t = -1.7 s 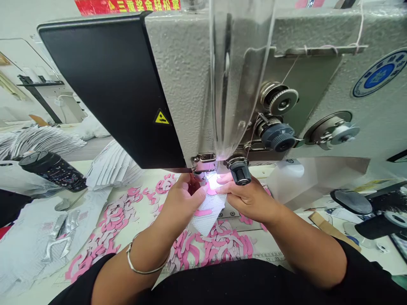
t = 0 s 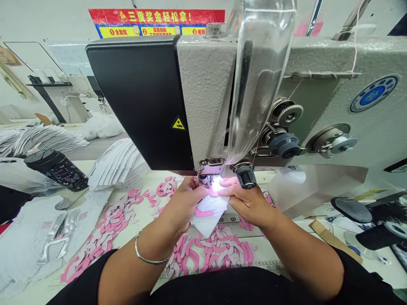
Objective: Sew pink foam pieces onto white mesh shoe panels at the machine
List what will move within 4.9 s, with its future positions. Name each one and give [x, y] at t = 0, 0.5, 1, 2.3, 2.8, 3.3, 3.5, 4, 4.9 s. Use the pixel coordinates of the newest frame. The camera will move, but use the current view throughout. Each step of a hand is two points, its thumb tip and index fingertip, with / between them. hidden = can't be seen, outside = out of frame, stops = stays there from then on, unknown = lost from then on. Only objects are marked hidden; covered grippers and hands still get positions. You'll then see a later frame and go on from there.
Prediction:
white mesh shoe panel: [210, 210] [209, 209] [211, 205] [211, 204] [207, 202] [205, 198] [205, 197] [205, 192] [209, 191]
left hand: [212, 188]/[207, 184] [211, 187]/[205, 185] [206, 191]/[203, 187] [204, 196]/[199, 208] [203, 192]/[196, 203] [197, 192]/[195, 193] [195, 199]/[201, 196] [192, 184]/[192, 190] [191, 185]/[189, 195]
right hand: [231, 193]/[217, 196] [230, 197]/[218, 193] [223, 199]/[218, 191] [224, 198]/[218, 189] [227, 198]/[216, 190] [227, 199]/[215, 190] [227, 198]/[215, 191] [227, 207]/[214, 191] [223, 205]/[212, 189]

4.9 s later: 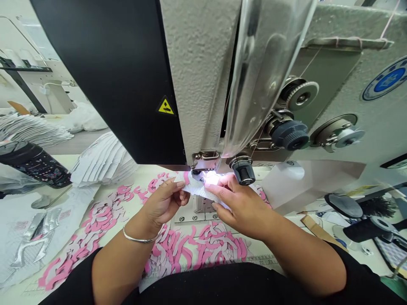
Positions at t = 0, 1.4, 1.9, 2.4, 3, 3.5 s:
white mesh shoe panel: [203, 188] [208, 186] [209, 183] [205, 182] [199, 196] [203, 209]
left hand: [185, 182]/[182, 192] [191, 181]/[189, 190] [192, 180]/[189, 189] [187, 176]/[187, 187] [187, 219]/[187, 220] [206, 277]/[216, 250]
right hand: [217, 203]/[206, 186] [209, 205]/[205, 187] [211, 202]/[205, 188] [215, 197]/[207, 187] [224, 204]/[213, 204] [219, 197]/[209, 185]

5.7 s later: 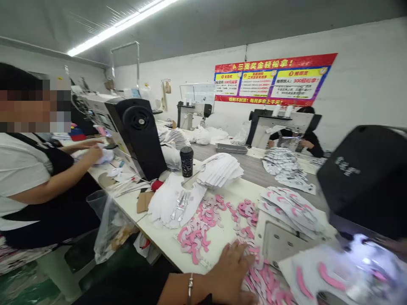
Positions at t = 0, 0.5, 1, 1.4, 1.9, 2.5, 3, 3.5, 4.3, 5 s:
white mesh shoe panel: [347, 271] [347, 271] [347, 271] [347, 271] [347, 271] [347, 271] [347, 271] [347, 271] [327, 274] [326, 281]
curved pink foam piece: hidden hidden hidden hidden hidden hidden [283, 273] outside [361, 262] [362, 263]
left hand: outside/[256, 258] [259, 290]/[252, 253] [261, 286]/[254, 252] [261, 283]/[252, 251] [222, 242]/[219, 234] [214, 229]/[210, 226] [283, 275]/[275, 269] outside [362, 257]/[345, 251] [363, 259]/[342, 254]

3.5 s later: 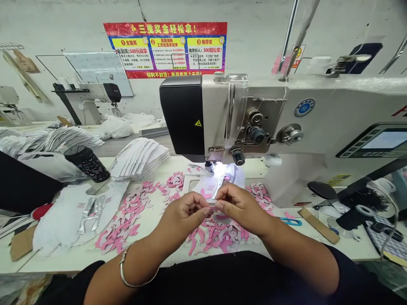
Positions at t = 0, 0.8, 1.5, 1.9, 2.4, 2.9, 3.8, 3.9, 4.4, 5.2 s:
white mesh shoe panel: [219, 184] [210, 196] [210, 201] [210, 201] [210, 204] [210, 204] [213, 202] [213, 202] [215, 202] [208, 195]
curved pink foam piece: [212, 204] [214, 180] [216, 180] [215, 180] [216, 181] [216, 181] [216, 178] [216, 178] [216, 175] [217, 172]
left hand: [212, 210]/[208, 212] [211, 177]/[207, 178] [214, 178]/[208, 181] [215, 179]/[209, 183] [214, 176]/[210, 181] [214, 176]/[208, 175] [216, 173]/[211, 168] [216, 173]/[212, 168] [214, 172]/[208, 173] [207, 173]/[201, 175]
right hand: [214, 205]/[217, 205] [226, 186]/[220, 181] [225, 187]/[218, 184] [225, 187]/[216, 181] [226, 189]/[216, 184] [225, 188]/[216, 184] [224, 183]/[217, 181] [224, 183]/[217, 181] [223, 180]/[217, 180] [219, 186]/[214, 176]

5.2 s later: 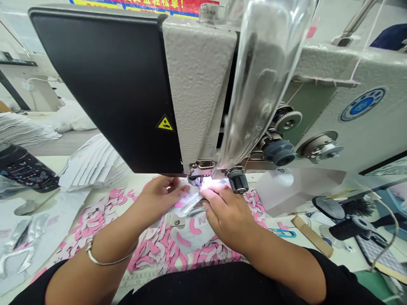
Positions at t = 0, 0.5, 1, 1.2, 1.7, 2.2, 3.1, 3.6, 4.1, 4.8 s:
white mesh shoe panel: [192, 212] [193, 212] [198, 210] [195, 210] [194, 208] [198, 208] [189, 212] [201, 220] [203, 222] [198, 229]
curved pink foam piece: [205, 186] [204, 186] [205, 185] [206, 185] [204, 190] [200, 194] hidden hidden hidden hidden
curved pink foam piece: hidden hidden hidden hidden hidden hidden hidden hidden [240, 194] [205, 203]
left hand: [191, 188]/[184, 189] [192, 205]/[191, 189] [182, 200]/[191, 192] [181, 196]/[190, 190] [182, 192]/[189, 187] [186, 202]/[193, 194] [188, 202]/[182, 209] [199, 199]/[196, 201] [201, 210]/[198, 205] [199, 212]/[200, 208]
right hand: [207, 205]/[201, 192] [208, 204]/[202, 191] [208, 200]/[204, 191] [205, 203]/[201, 192] [208, 208]/[204, 194] [209, 207]/[204, 192] [237, 196]/[230, 186] [238, 195]/[240, 190] [238, 194]/[235, 190] [208, 198]/[210, 201]

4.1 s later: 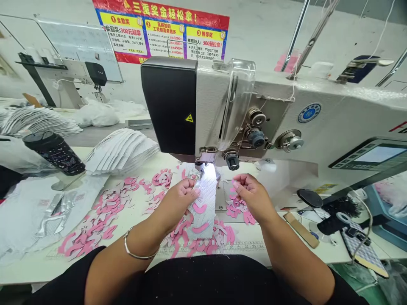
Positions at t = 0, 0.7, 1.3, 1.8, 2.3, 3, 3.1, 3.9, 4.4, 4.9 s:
white mesh shoe panel: [205, 200] [200, 205] [202, 207] [194, 208] [197, 189] [198, 188] [197, 188] [197, 186] stops
curved pink foam piece: [236, 184] [207, 186] [206, 188] [206, 182] [204, 177] stops
left hand: [203, 189]/[201, 188] [202, 191]/[203, 190] [205, 188]/[205, 195] [205, 182]/[204, 187] [204, 175]/[199, 176] [205, 176]/[204, 177] stops
right hand: [234, 183]/[232, 181] [209, 182]/[211, 186] [210, 183]/[213, 188] [218, 191]/[206, 183] [214, 187]/[207, 178] stops

